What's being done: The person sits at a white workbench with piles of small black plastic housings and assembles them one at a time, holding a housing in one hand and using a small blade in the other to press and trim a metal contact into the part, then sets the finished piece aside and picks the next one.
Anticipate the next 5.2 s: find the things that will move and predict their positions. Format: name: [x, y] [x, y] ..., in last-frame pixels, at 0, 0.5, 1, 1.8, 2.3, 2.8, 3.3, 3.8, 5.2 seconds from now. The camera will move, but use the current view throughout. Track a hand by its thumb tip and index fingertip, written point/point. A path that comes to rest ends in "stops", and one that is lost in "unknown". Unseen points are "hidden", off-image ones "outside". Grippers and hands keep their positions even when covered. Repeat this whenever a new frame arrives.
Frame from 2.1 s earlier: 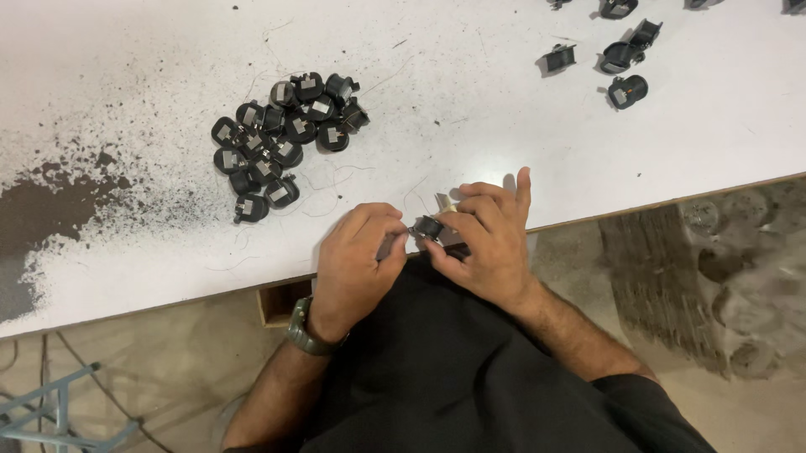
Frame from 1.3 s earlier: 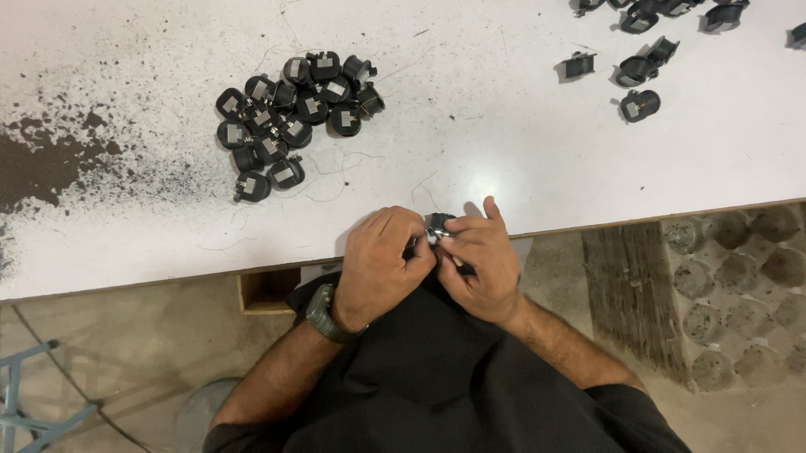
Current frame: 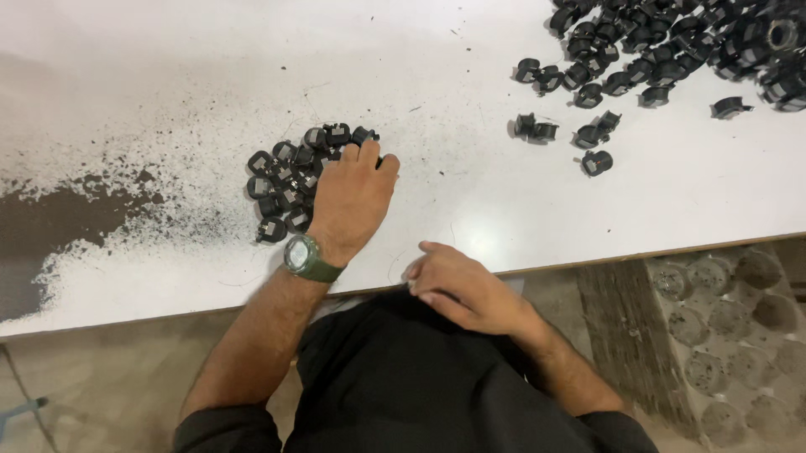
small blade with taped handle: [468, 231] [464, 242] [441, 240] [448, 244] [450, 243] [452, 242] [460, 242] [446, 288] [436, 290]
black plastic housing: [382, 164] [403, 212] [423, 262] [431, 265] [431, 264] stops
left hand: [390, 185]/[387, 171] [407, 230]/[404, 200] [417, 278]/[418, 259] [417, 275]/[423, 256] [417, 278]/[405, 261] [418, 272]/[415, 267] [397, 305]/[387, 284] [413, 269]/[415, 254] [414, 267]/[413, 264]
right hand: [427, 296]/[420, 292] [475, 257]/[465, 253] [433, 285]/[430, 252] [434, 281]/[439, 255] [434, 281]/[441, 255] [433, 279]/[444, 254] [437, 277]/[449, 255] [437, 287]/[443, 278] [436, 292]/[436, 288]

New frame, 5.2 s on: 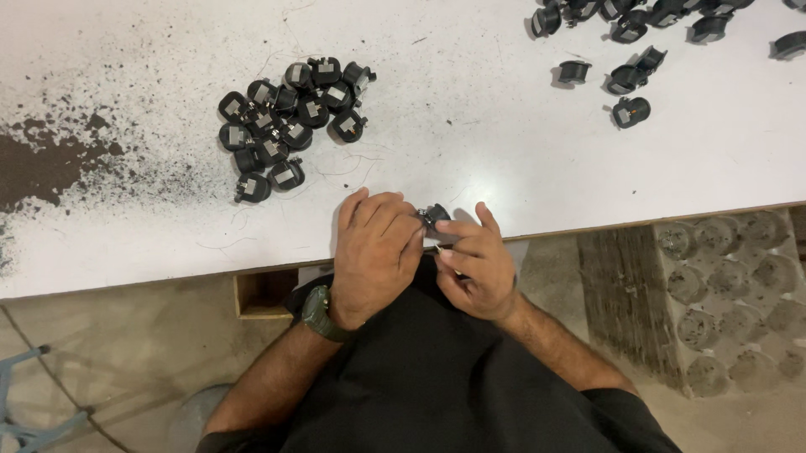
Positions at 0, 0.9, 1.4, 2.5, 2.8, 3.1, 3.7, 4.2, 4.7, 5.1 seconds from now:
small blade with taped handle: [442, 252] [448, 255] [459, 190] [459, 207] [466, 230] [462, 256] [510, 154] [468, 198] [452, 192] [475, 203]
black plastic housing: [435, 219] [431, 217] [434, 213] [439, 229] [438, 226] [437, 230] [563, 61] stops
black plastic housing: [348, 126] [348, 126] [348, 126] [348, 126] [348, 126] [348, 126] [348, 126] [400, 179] [431, 215] [434, 215]
left hand: [419, 228]/[419, 223] [417, 233]/[418, 226] [415, 231]/[409, 209] [419, 234]/[415, 222] [425, 235]/[414, 232] [427, 240]/[418, 239] [343, 192]/[344, 159] [400, 196]/[397, 169] [420, 237]/[423, 193] [420, 234]/[417, 222]
right hand: [441, 253]/[442, 250] [442, 241]/[441, 239] [442, 236]/[452, 205] [438, 241]/[450, 219] [456, 244]/[459, 237] [452, 249]/[455, 242] [508, 163]/[515, 143] [470, 225]/[457, 212] [434, 231]/[446, 204] [449, 237]/[459, 215]

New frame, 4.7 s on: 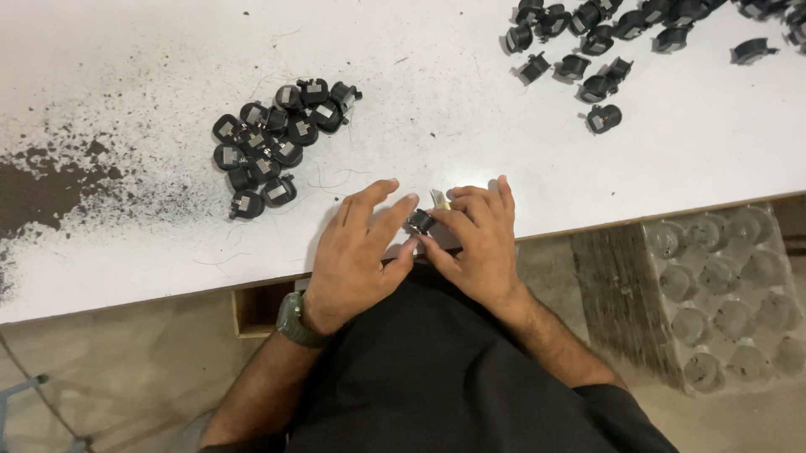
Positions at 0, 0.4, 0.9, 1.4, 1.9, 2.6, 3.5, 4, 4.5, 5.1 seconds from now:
small blade with taped handle: [440, 200] [461, 210] [444, 258] [445, 256] [442, 260] [446, 195] [444, 209] [448, 213] [442, 214] [427, 231]
black plastic housing: [419, 223] [422, 222] [422, 222] [422, 222] [422, 222] [422, 218] [422, 226] [424, 229] [421, 233] [421, 245]
left hand: [409, 245]/[410, 201] [410, 241]/[406, 230] [407, 243]/[406, 232] [405, 237]/[407, 231] [409, 240]/[410, 230] [398, 235]/[401, 202] [401, 230]/[400, 221] [402, 234]/[401, 223] [400, 238]/[398, 228] [411, 245]/[408, 232]
right hand: [424, 239]/[434, 211] [438, 243]/[446, 222] [433, 251]/[436, 243] [435, 250]/[436, 244] [433, 248]/[432, 245] [429, 242]/[440, 209] [423, 243]/[432, 221] [423, 245]/[436, 226] [420, 247]/[433, 228] [419, 262]/[422, 241]

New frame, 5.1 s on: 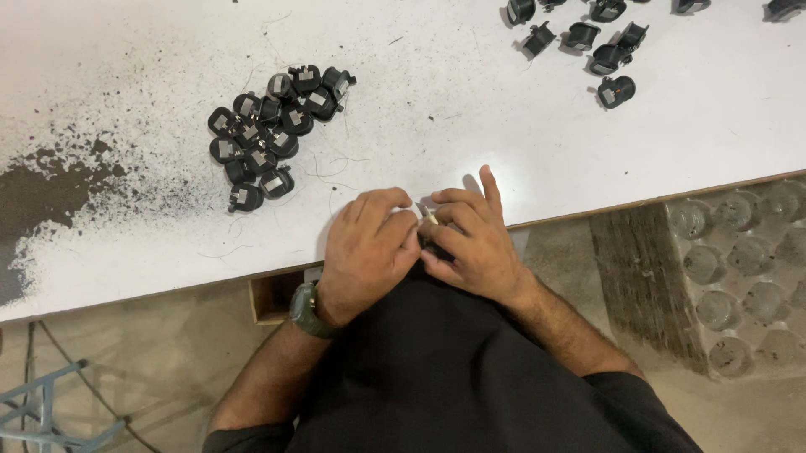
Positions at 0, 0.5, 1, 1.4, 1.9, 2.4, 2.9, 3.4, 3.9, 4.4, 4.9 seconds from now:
small blade with taped handle: [429, 216] [435, 207] [437, 207] [437, 207] [436, 207] [440, 204] [466, 229] [452, 247] [456, 250] stops
left hand: [411, 231]/[408, 218] [402, 239]/[401, 221] [385, 226]/[382, 220] [401, 232]/[397, 225] [400, 229]/[395, 223] [397, 238]/[397, 212] [425, 236]/[425, 202] stops
right hand: [423, 248]/[425, 227] [421, 244]/[429, 222] [423, 244]/[432, 221] [422, 242]/[430, 221] [420, 242]/[429, 219] [424, 240]/[432, 218] [463, 234]/[469, 222] [444, 247]/[448, 236] stops

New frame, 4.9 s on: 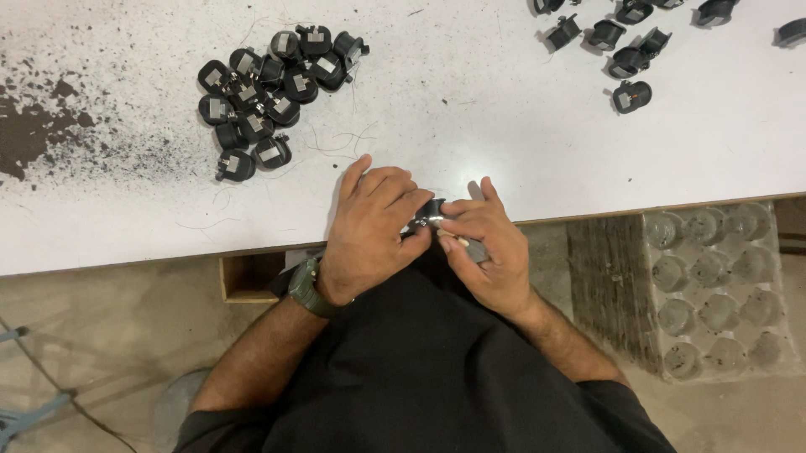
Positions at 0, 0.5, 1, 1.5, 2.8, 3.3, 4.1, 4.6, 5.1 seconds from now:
small blade with taped handle: [458, 239] [456, 241] [463, 236] [486, 199] [488, 173] [431, 163] [431, 177] [436, 177] [438, 177]
black plastic housing: [431, 211] [431, 211] [435, 209] [447, 205] [608, 43] stops
black plastic housing: [271, 152] [271, 152] [271, 152] [271, 152] [375, 203] [375, 194] [411, 199] stops
left hand: [424, 228]/[428, 194] [424, 227]/[426, 197] [427, 226]/[429, 193] [439, 224]/[443, 186] [364, 212]/[377, 180] [382, 218]/[367, 178] [405, 222]/[400, 211] [407, 221]/[415, 199] [414, 225]/[397, 207]
right hand: [444, 237]/[446, 229] [443, 238]/[448, 231] [450, 235]/[456, 225] [477, 214]/[473, 204] [489, 183]/[492, 168] [423, 210]/[423, 180] [414, 217]/[424, 191] [417, 218]/[431, 190] [417, 218]/[433, 191]

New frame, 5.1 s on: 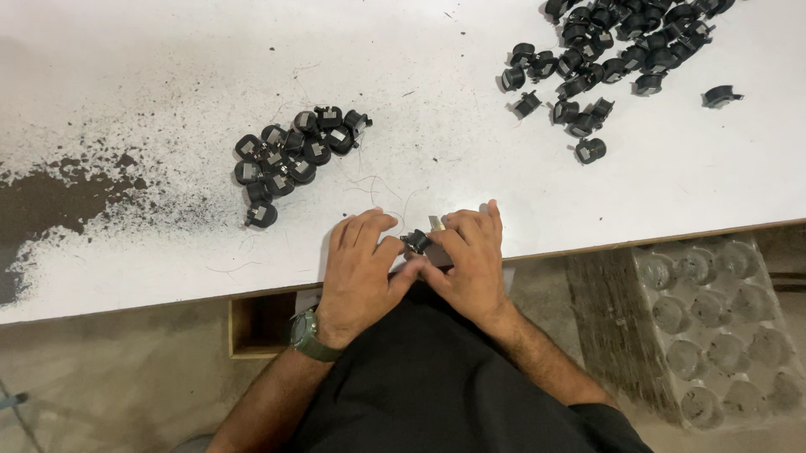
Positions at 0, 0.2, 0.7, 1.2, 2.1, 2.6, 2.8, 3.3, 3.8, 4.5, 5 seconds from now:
small blade with taped handle: [436, 224] [438, 224] [444, 249] [439, 269] [438, 276] [439, 278] [439, 276] [436, 267] [434, 216] [430, 227] [428, 227]
left hand: [416, 266]/[401, 249] [404, 265]/[398, 258] [420, 269]/[403, 252] [406, 260]/[403, 250] [404, 258]/[402, 253] [404, 260]/[405, 253] [404, 260]/[405, 253] [401, 261]/[401, 253] [391, 263]/[378, 227] [407, 254]/[406, 243] [400, 269]/[393, 240]
right hand: [418, 260]/[431, 236] [417, 257]/[432, 236] [441, 262]/[444, 251] [430, 269]/[434, 259] [430, 272]/[436, 268] [428, 271]/[432, 269] [428, 270]/[432, 267] [427, 267]/[429, 260] [414, 262]/[425, 226] [419, 267]/[422, 240] [418, 267]/[422, 239]

